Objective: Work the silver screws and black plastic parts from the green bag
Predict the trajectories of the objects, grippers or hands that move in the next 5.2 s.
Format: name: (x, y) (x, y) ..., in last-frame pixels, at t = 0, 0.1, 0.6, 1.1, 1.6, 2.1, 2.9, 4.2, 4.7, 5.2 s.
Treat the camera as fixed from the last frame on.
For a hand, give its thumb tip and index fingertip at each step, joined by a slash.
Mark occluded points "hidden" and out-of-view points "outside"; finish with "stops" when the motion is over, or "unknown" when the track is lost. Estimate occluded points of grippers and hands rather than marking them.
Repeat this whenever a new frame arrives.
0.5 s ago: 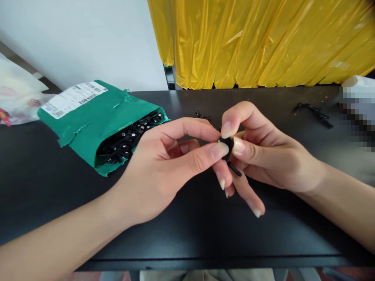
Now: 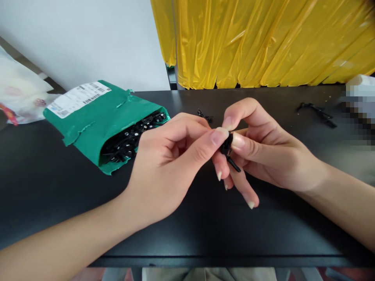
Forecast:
black plastic hinged assembly: (227, 148) (225, 149) (228, 151) (231, 147) (232, 147) (232, 148) (242, 148) (231, 138) (216, 134) (213, 130)
left hand: (250, 141)/(229, 165) (250, 141)/(225, 167) (245, 167)/(228, 156) (243, 133)/(235, 151) (247, 135)/(229, 172) (255, 149)/(238, 159) (256, 151)/(246, 139) (261, 148)/(238, 133) (224, 126)/(221, 139) (211, 134)/(214, 133)
right hand: (225, 138)/(226, 133) (223, 140)/(224, 134) (224, 144)/(226, 139) (231, 138)/(233, 132) (228, 137)/(230, 133) (229, 141)/(235, 133) (238, 140)/(248, 134) (230, 134)/(232, 126) (219, 140)/(218, 114) (210, 137)/(215, 128)

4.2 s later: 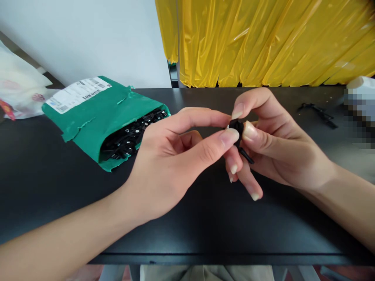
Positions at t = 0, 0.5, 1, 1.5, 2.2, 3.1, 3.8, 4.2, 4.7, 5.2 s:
black plastic hinged assembly: (237, 133) (220, 130) (217, 126) (210, 132) (212, 132) (212, 134) (212, 141) (214, 140) (171, 130) (140, 123)
left hand: (269, 143)/(245, 129) (229, 122)/(225, 136) (215, 131)/(217, 129) (197, 134)/(213, 132) (208, 133)/(218, 134) (204, 133)/(216, 135) (207, 140)/(225, 126) (217, 142)/(218, 142) (166, 103)/(166, 102) (132, 113)/(129, 122)
right hand: (235, 130)/(238, 122) (223, 137)/(222, 109) (214, 133)/(218, 125) (208, 153)/(218, 153) (213, 142)/(223, 151) (209, 150)/(214, 146) (214, 147)/(215, 151) (213, 147)/(229, 154) (222, 121)/(226, 135) (217, 132)/(219, 141)

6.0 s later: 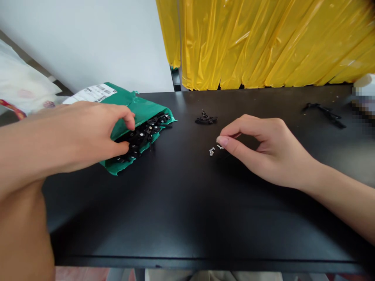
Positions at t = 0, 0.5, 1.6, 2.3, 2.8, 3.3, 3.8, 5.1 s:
black plastic arm piece: (203, 121) (203, 121) (203, 121) (203, 121) (203, 123) (204, 125) (204, 127) (206, 133)
black plastic ring-ended piece: (212, 120) (212, 120) (212, 120) (212, 120) (215, 119) (219, 118) (223, 117) (218, 134)
left hand: (123, 140)/(126, 129) (176, 118)/(177, 119) (192, 133)/(199, 117) (190, 132)/(196, 132) (195, 130)/(206, 125) (190, 127)/(202, 128) (199, 126)/(206, 125) (206, 136)/(216, 131)
right hand: (218, 144)/(222, 151) (218, 164)/(218, 167) (215, 139)/(210, 129) (222, 133)/(215, 126) (240, 132)/(223, 141) (241, 134)/(232, 143) (238, 124)/(222, 132) (223, 136)/(215, 147)

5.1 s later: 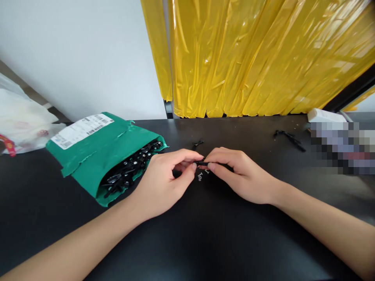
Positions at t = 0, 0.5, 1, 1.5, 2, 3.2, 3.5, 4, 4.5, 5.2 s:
black plastic arm piece: (195, 163) (194, 155) (182, 153) (192, 151) (192, 171) (193, 168) (193, 168) (193, 167) (191, 166) (191, 162)
black plastic ring-ended piece: (205, 164) (205, 162) (213, 150) (210, 160) hidden (205, 166) (203, 168) (202, 167) (202, 166) (202, 164)
left hand: (195, 166)/(204, 161) (204, 158)/(204, 158) (180, 146)/(184, 144) (198, 161)/(193, 154) (200, 173)/(205, 159) (197, 168)/(204, 165) (196, 170)/(202, 167) (200, 171)/(202, 169) (199, 169)/(200, 167) (200, 166)/(200, 162)
right hand: (209, 165)/(203, 175) (206, 165)/(202, 176) (208, 160)/(210, 138) (205, 164)/(204, 163) (205, 170)/(200, 174) (200, 174)/(201, 169) (199, 175)/(201, 172) (199, 175)/(212, 177) (200, 174)/(211, 178) (203, 170)/(206, 175)

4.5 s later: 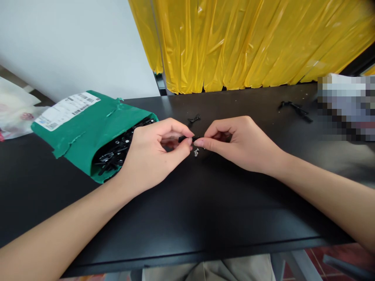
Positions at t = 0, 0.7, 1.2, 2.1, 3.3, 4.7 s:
black plastic arm piece: (183, 139) (182, 136) (178, 130) (176, 130) hidden (185, 126)
black plastic ring-ended piece: (195, 139) (195, 136) (195, 135) hidden hidden (188, 125)
left hand: (191, 142)/(192, 140) (193, 139)/(193, 135) (197, 127)/(193, 142) (194, 128)/(190, 146) (200, 133)/(197, 140) (192, 133)/(195, 124)
right hand: (193, 147)/(205, 151) (195, 143)/(200, 149) (194, 140)/(207, 150) (186, 141)/(210, 153) (193, 148)/(197, 150) (199, 136)/(195, 140)

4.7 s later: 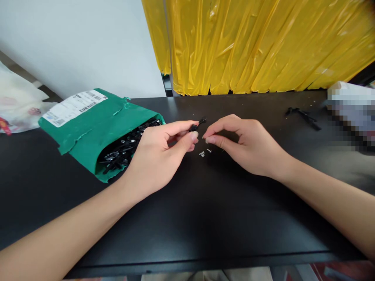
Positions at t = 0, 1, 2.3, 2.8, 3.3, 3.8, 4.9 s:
black plastic arm piece: (193, 128) (203, 142) (207, 145) (206, 146) (204, 168) (192, 173) (190, 151)
black plastic ring-ended piece: (196, 127) (205, 142) (209, 145) (208, 145) (217, 150) (213, 160) (194, 143)
left hand: (200, 135)/(203, 126) (208, 147)/(204, 163) (214, 154)/(204, 165) (214, 154)/(205, 159) (227, 144)/(220, 156) (220, 165)/(216, 169) (201, 151)/(195, 145)
right hand: (206, 139)/(202, 142) (203, 148)/(205, 144) (210, 151)/(203, 137) (206, 148)/(199, 139) (217, 156)/(213, 148) (219, 158)/(203, 158) (209, 153)/(209, 152)

